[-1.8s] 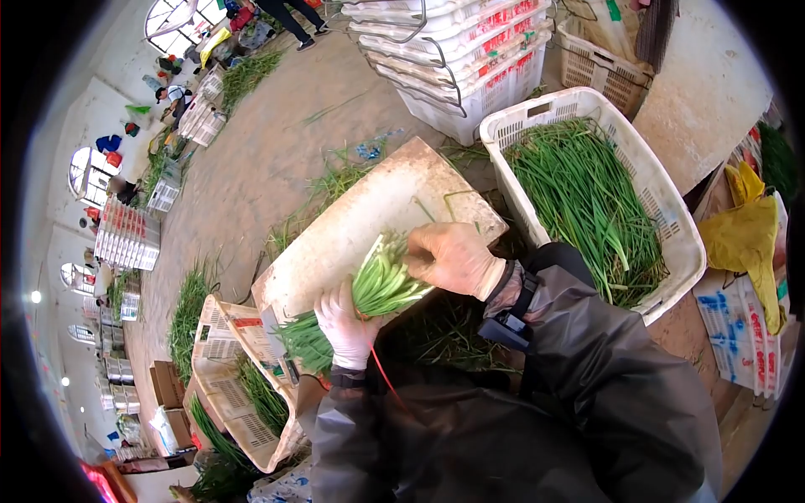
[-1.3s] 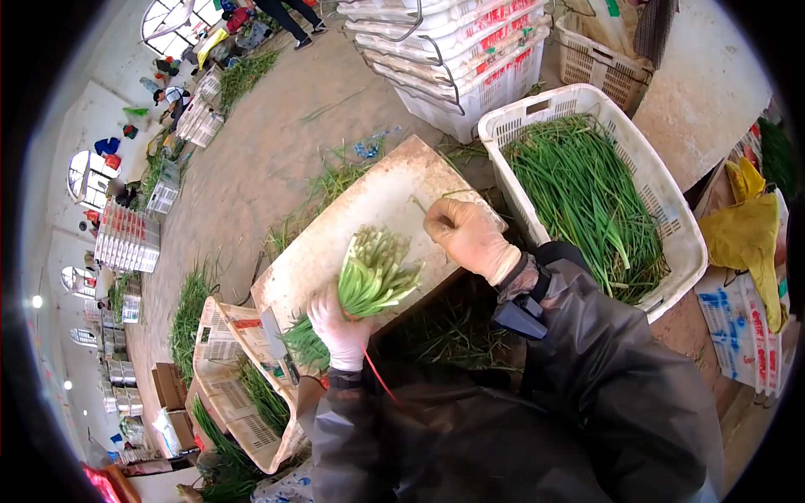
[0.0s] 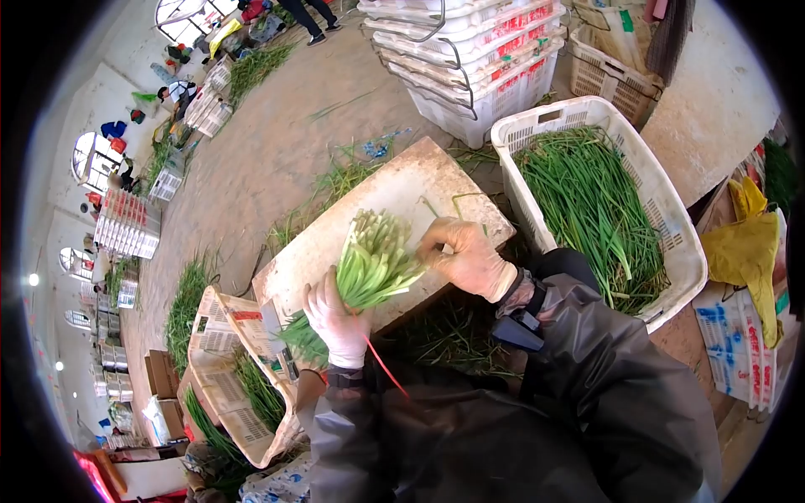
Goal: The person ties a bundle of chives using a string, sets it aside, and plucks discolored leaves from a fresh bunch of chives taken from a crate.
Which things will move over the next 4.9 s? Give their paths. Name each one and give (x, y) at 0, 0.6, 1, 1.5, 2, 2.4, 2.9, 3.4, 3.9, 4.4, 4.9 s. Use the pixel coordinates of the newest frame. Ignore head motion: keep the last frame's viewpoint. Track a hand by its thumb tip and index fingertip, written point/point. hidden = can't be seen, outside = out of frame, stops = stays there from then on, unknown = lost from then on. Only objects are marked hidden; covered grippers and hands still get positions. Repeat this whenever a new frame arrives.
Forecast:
chive bundle tied with red string: (353, 284) (344, 294) (339, 296) (329, 300) (308, 306) (247, 311) (299, 299) (294, 323) (360, 301) (428, 280) (718, 277)
left hand: (371, 294)/(331, 268) (349, 299)/(321, 275) (344, 303)/(319, 275) (327, 306)/(311, 276) (325, 300)/(300, 276) (273, 308)/(248, 289) (217, 327)/(223, 304) (257, 318)/(264, 295) (352, 303)/(360, 283) (346, 287)/(358, 257) (399, 263)/(407, 249)
right hand: (427, 250)/(427, 245) (417, 284)/(411, 259) (401, 274)/(401, 268) (424, 269)/(419, 249) (434, 236)/(436, 235) (435, 252)/(427, 209) (425, 239)/(422, 229) (419, 241)/(418, 213) (382, 361)/(376, 277) (419, 312)/(420, 260) (735, 280)/(733, 253)

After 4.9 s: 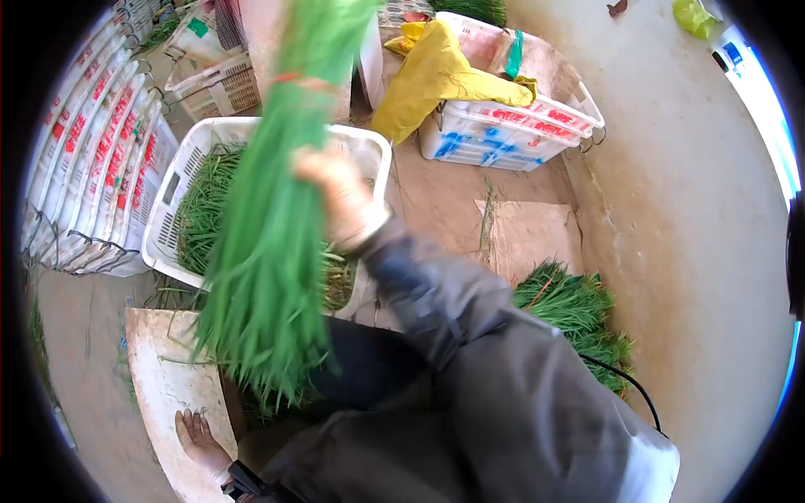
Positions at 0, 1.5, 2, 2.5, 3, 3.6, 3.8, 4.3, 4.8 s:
chive bundle tied with red string: (279, 189) (579, 312) hidden hidden hidden hidden hidden hidden hidden
withered chive scraps: hidden hidden hidden hidden (257, 271) (232, 210) (206, 214) hidden hidden
left hand: (180, 427)/(177, 410) (183, 411)/(183, 406) (185, 419)/(187, 420) (185, 438)/(195, 449) (189, 447)/(198, 457) (185, 448)/(193, 456) (185, 450)/(193, 456) (196, 428)/(191, 427) (191, 426)/(180, 422)
right hand: (296, 165)/(284, 142) (601, 316)/(601, 317) (472, 202)/(470, 195) (326, 264)/(327, 256) (270, 276)/(263, 270) (234, 207)/(236, 207) (207, 211)/(211, 210) (249, 340)/(243, 332) (316, 258)/(316, 236)

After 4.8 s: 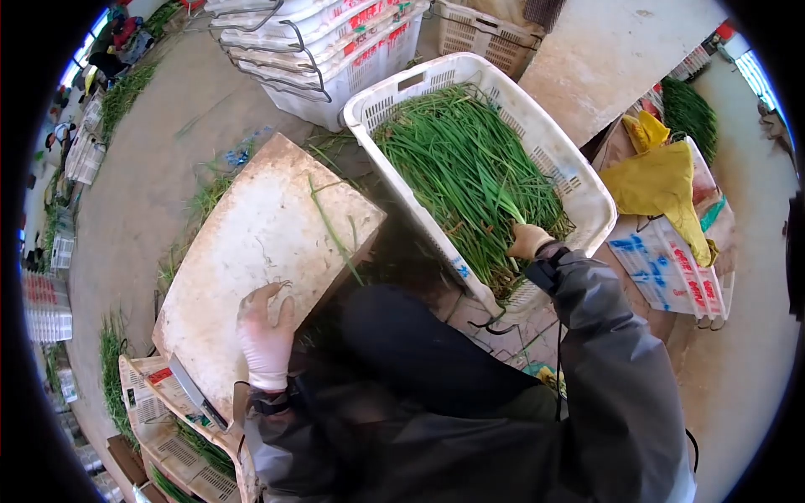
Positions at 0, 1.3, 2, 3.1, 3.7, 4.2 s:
small handful of chive stalks: (506, 205) (484, 174) (462, 196) (500, 173) (568, 21) (480, 227)
right hand: (508, 253)/(516, 235) (494, 195)/(497, 196) (473, 212)/(472, 207) (526, 189)/(524, 194) (603, 64)/(606, 68) (503, 259)/(502, 254)

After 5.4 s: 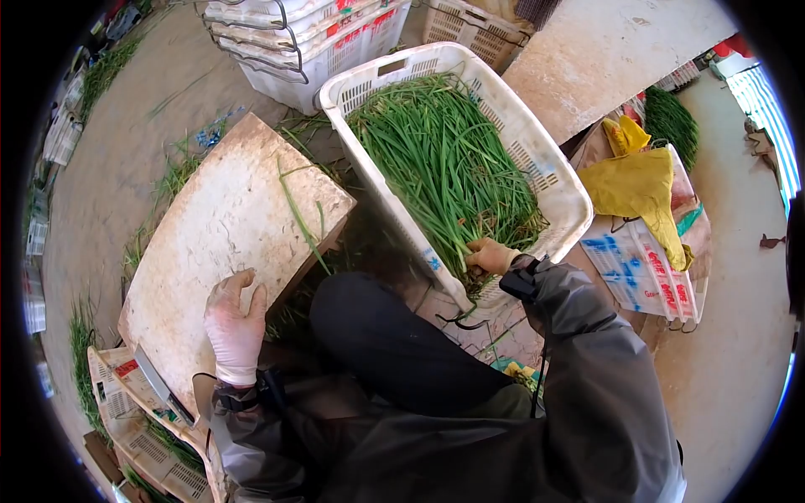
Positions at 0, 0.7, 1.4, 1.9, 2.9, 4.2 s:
stray chive stalk: hidden hidden hidden (491, 254) outside hidden
right hand: (466, 258)/(464, 258) (463, 251)/(462, 257) (477, 263)/(478, 248) (510, 257)/(510, 253) (286, 63)/(295, 58) (462, 282)/(461, 264)

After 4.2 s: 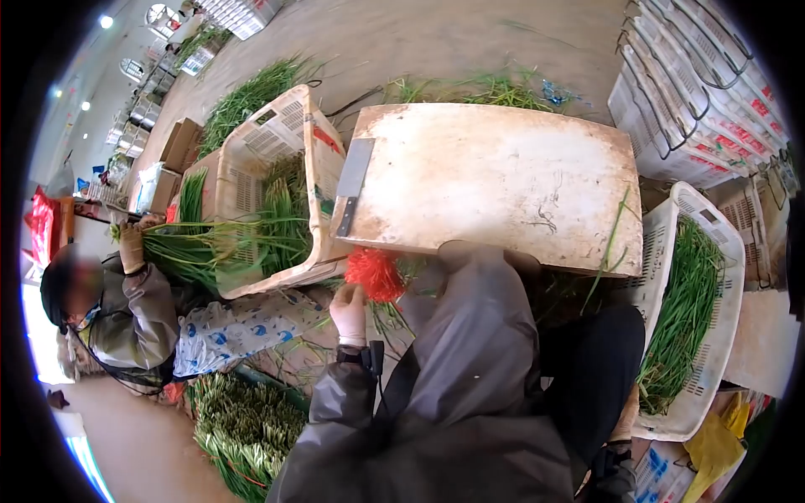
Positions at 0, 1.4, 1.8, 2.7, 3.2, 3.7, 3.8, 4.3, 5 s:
single red string: hidden hidden (474, 175) (550, 210) stops
left hand: (360, 286)/(361, 283) (361, 273)/(363, 279) (403, 234)/(410, 225) (454, 197)/(452, 202) (452, 190)/(447, 195) (452, 191)/(445, 194) (454, 191)/(446, 195) stops
right hand: (622, 390)/(628, 379) (636, 381)/(628, 372) (622, 386)/(632, 376) (648, 385)/(649, 388) (625, 375)/(638, 380) (616, 371)/(637, 376) (616, 372)/(635, 376) (611, 370)/(635, 370) (655, 378)/(672, 366)

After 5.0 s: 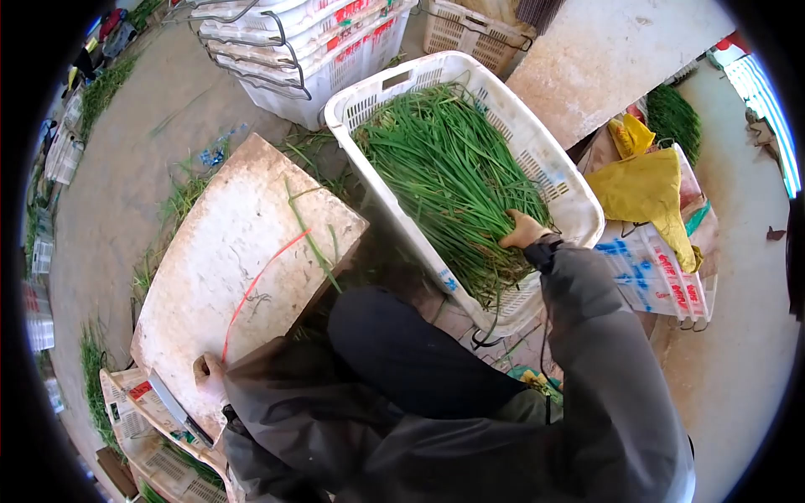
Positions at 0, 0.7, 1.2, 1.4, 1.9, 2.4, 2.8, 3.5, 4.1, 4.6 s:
large untied bunch of chives: (459, 191) (461, 195) (461, 194) (461, 191) (475, 151) (492, 178) (533, 176) (498, 105) (220, 254) (256, 277)
left hand: (206, 353)/(210, 356) (205, 354)/(207, 356) (204, 354)/(205, 355) (205, 355)/(205, 355) (206, 354)/(207, 355) (205, 352)/(204, 354) (213, 350)/(208, 350) (237, 362)/(217, 343) (204, 395)/(176, 384) (284, 342)/(309, 325)
right hand: (501, 246)/(508, 213) (489, 265)/(501, 242) (486, 280)/(494, 235) (494, 264)/(498, 234) (537, 214)/(544, 186) (546, 237)/(540, 217) (582, 224)/(573, 223) (573, 183)/(545, 194) (300, 316)/(297, 330) (304, 333)/(301, 338)

